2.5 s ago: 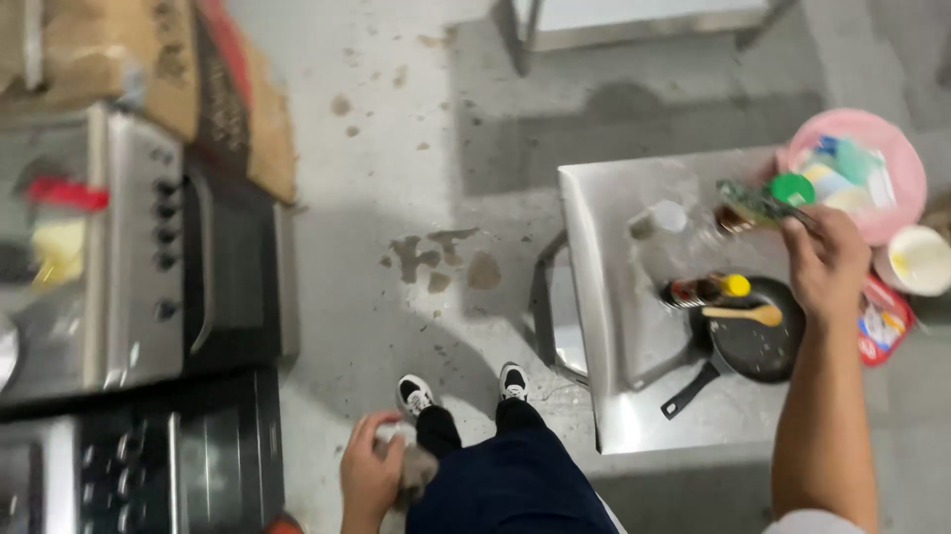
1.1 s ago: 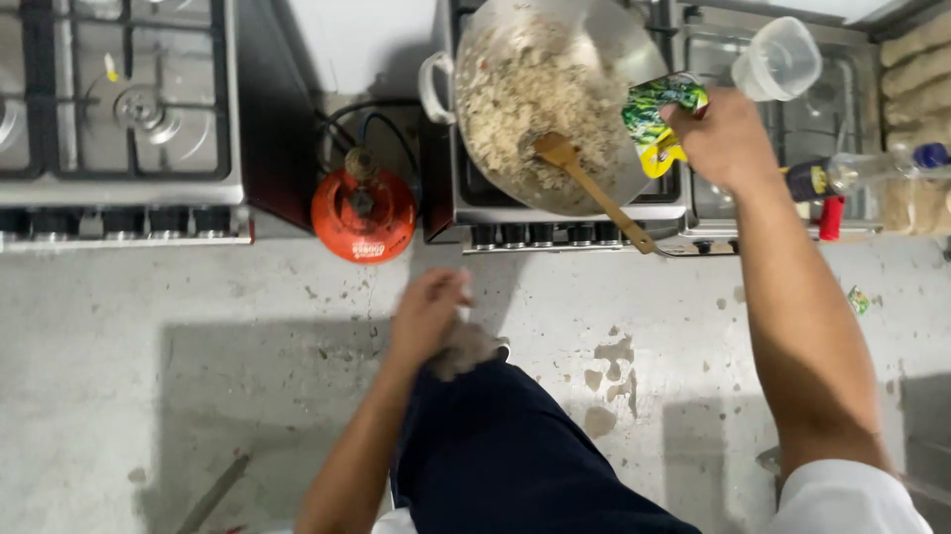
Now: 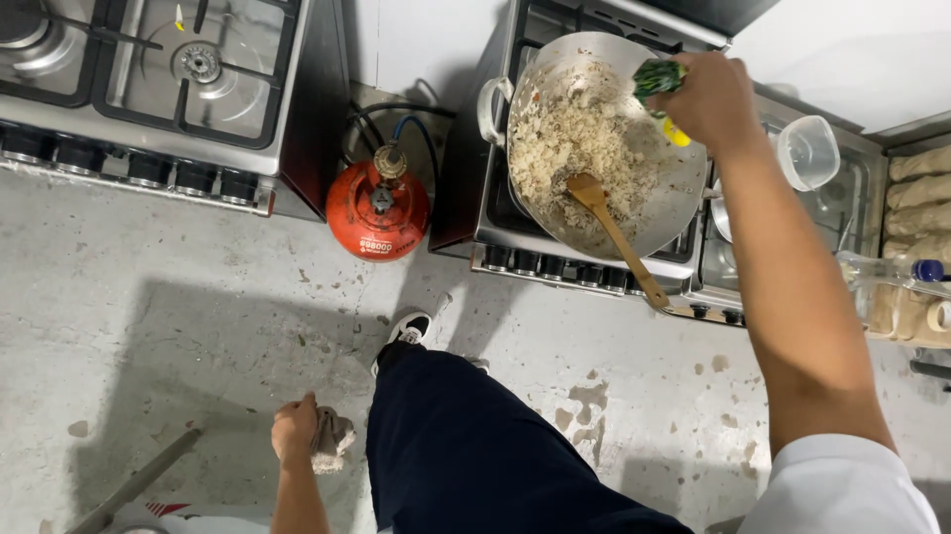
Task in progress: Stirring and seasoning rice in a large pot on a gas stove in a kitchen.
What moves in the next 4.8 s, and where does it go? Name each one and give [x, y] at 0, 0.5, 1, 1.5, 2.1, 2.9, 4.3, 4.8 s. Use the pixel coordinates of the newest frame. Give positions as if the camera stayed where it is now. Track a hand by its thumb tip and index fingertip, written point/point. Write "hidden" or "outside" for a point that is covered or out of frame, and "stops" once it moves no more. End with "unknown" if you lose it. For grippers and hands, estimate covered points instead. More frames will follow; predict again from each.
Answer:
green and yellow seasoning packet: [661, 95] [687, 102] [711, 96] [729, 114] [650, 98] [714, 69] outside outside
left hand: [311, 393]/[306, 404] [307, 397]/[302, 409] [307, 398]/[301, 410] [309, 388]/[305, 401] [311, 397]/[303, 410] [331, 377]/[324, 382] unknown
right hand: [648, 99]/[653, 86] [697, 102]/[688, 71] [712, 102]/[713, 71] [731, 116]/[727, 98] [658, 88]/[653, 72] [726, 64]/[734, 54] outside outside

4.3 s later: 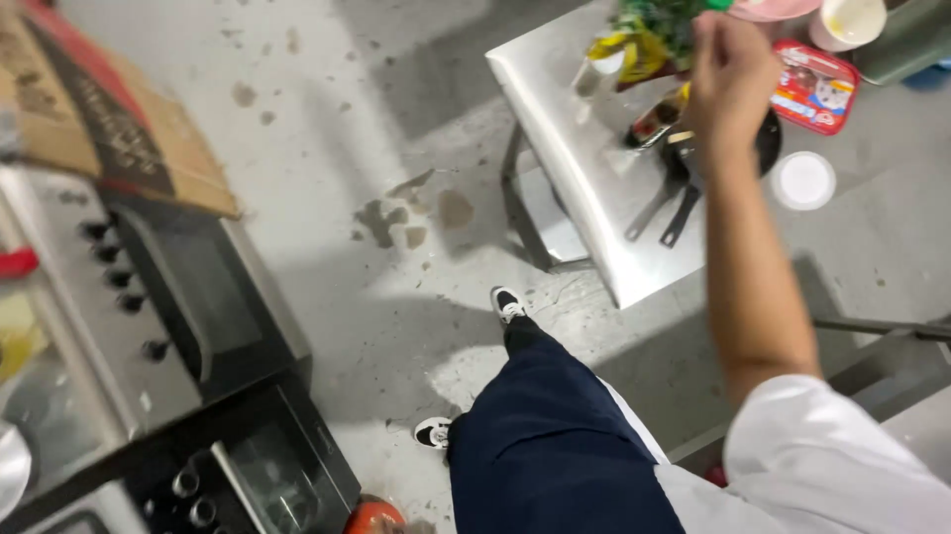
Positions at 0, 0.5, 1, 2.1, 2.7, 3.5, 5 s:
green and yellow seasoning packet: [645, 39] [646, 76] [614, 87] hidden hidden hidden hidden
large wooden spoon: hidden hidden hidden [227, 374] [162, 305] [180, 430] [154, 365]
large metal wok of rice: outside outside outside outside [61, 481] [49, 494] [56, 492]
right hand: [699, 25]/[700, 27] [668, 70]/[672, 66] [665, 100]/[656, 115] [253, 470]/[209, 432] [175, 404]/[156, 382] [171, 527]/[144, 524] [151, 446]/[119, 442]

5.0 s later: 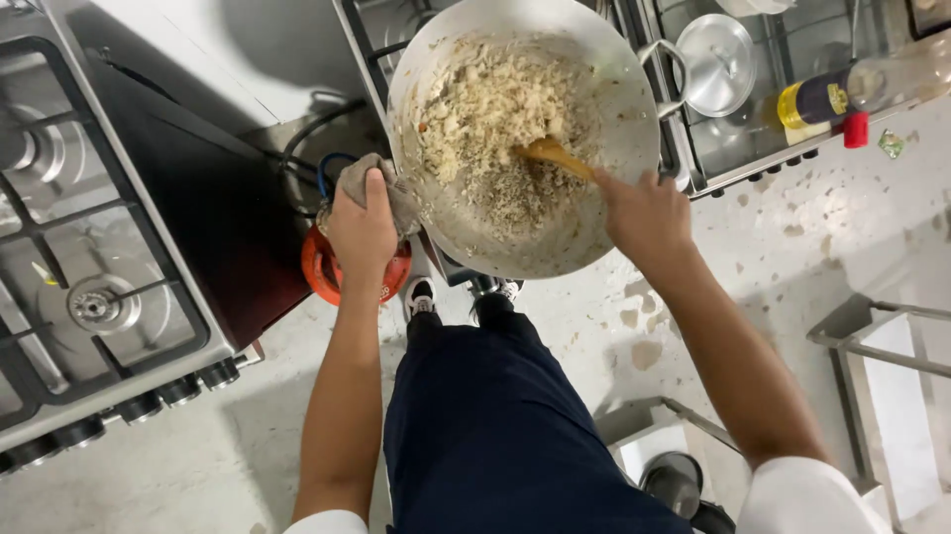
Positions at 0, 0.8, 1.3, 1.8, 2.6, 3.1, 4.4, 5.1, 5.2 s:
large wooden spoon: [576, 166] [564, 175] [555, 234] [488, 162] [600, 157] [552, 140] [597, 154] [521, 125] [518, 158]
right hand: [625, 209]/[605, 183] [612, 226]/[590, 198] [609, 261]/[581, 226] [539, 234]/[531, 193] [626, 190]/[619, 178] [615, 171]/[588, 146] [632, 187]/[623, 165] [587, 138]/[556, 124] [587, 162]/[555, 151]

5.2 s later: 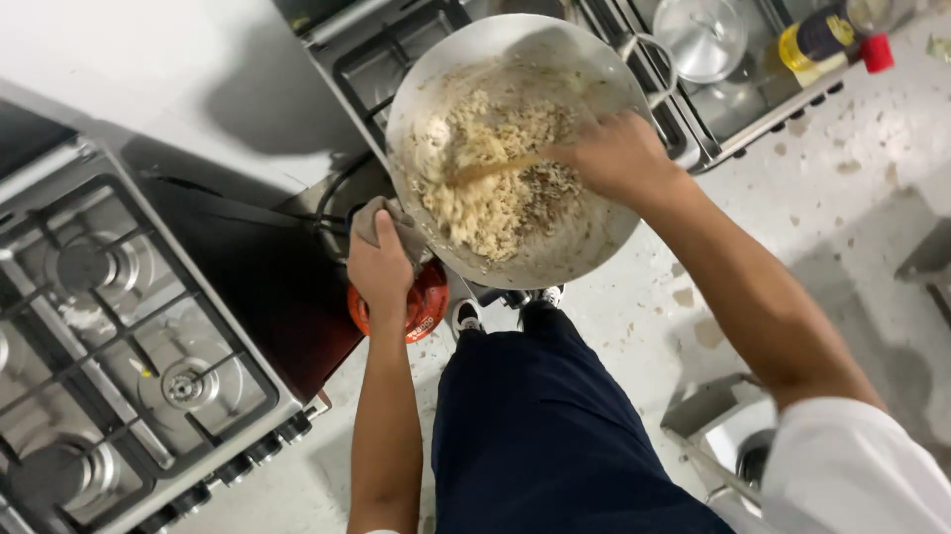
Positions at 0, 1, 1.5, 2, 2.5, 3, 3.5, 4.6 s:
large wooden spoon: [513, 165] [569, 269] [576, 183] [556, 160] [509, 172] [639, 138] [563, 122] [529, 190]
right hand: [581, 155]/[548, 150] [623, 272]/[593, 242] [631, 226]/[612, 195] [604, 174]/[594, 163] [579, 191]/[552, 177] [674, 182]/[660, 159] [622, 159]/[590, 133] [581, 233]/[568, 205]

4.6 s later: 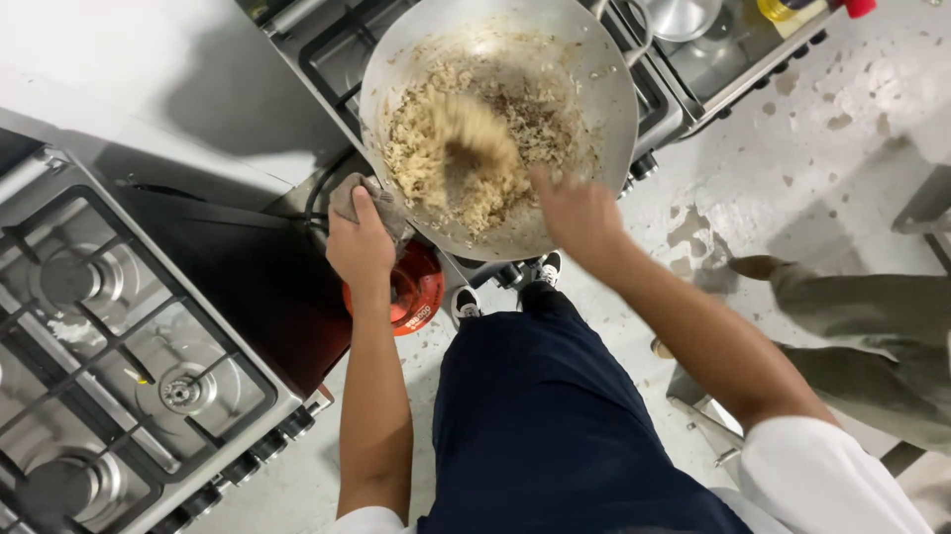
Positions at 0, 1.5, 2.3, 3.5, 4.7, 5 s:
large wooden spoon: [508, 166] [581, 179] [524, 135] [541, 107] [561, 217] [561, 134]
right hand: [564, 207]/[549, 179] [652, 198]/[617, 181] [601, 141]/[582, 126] [601, 135]/[603, 127] [632, 205]/[595, 193] [635, 148]/[603, 140]

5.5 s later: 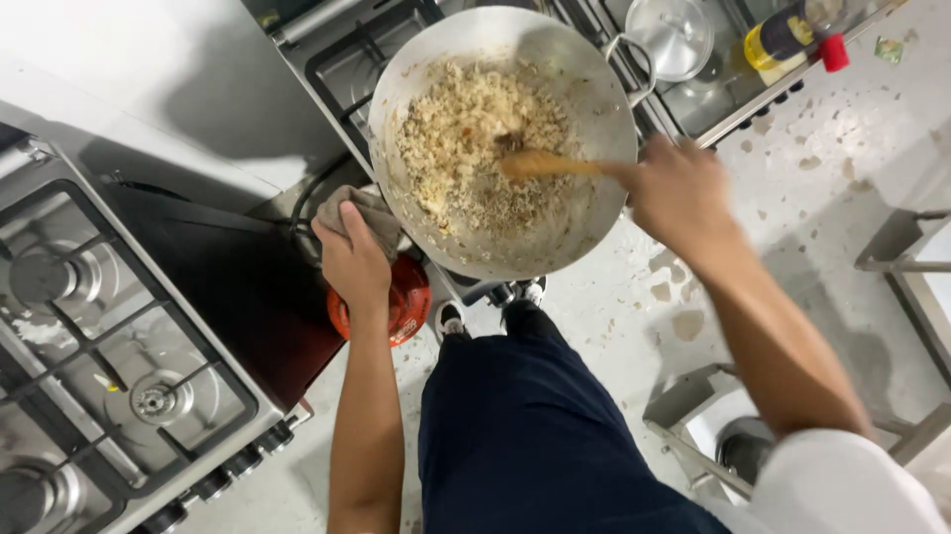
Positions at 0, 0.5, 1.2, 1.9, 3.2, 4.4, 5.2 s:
gray cloth: [360, 220] [257, 284] [346, 374] [344, 374] [646, 416] [784, 422] hidden
large wooden spoon: [572, 166] [595, 187] [551, 156] [510, 222] [767, 401] outside outside
small wooden spoon: hidden hidden hidden hidden outside [923, 446] outside
left hand: [346, 204]/[335, 202] [233, 322]/[228, 293] [314, 403]/[308, 378] [317, 395]/[321, 372] [644, 397]/[649, 390] [775, 411]/[776, 400] outside
right hand: [637, 174]/[598, 162] [660, 202]/[629, 188] [612, 199]/[585, 179] [574, 244]/[546, 211] [767, 467]/[773, 445] outside outside

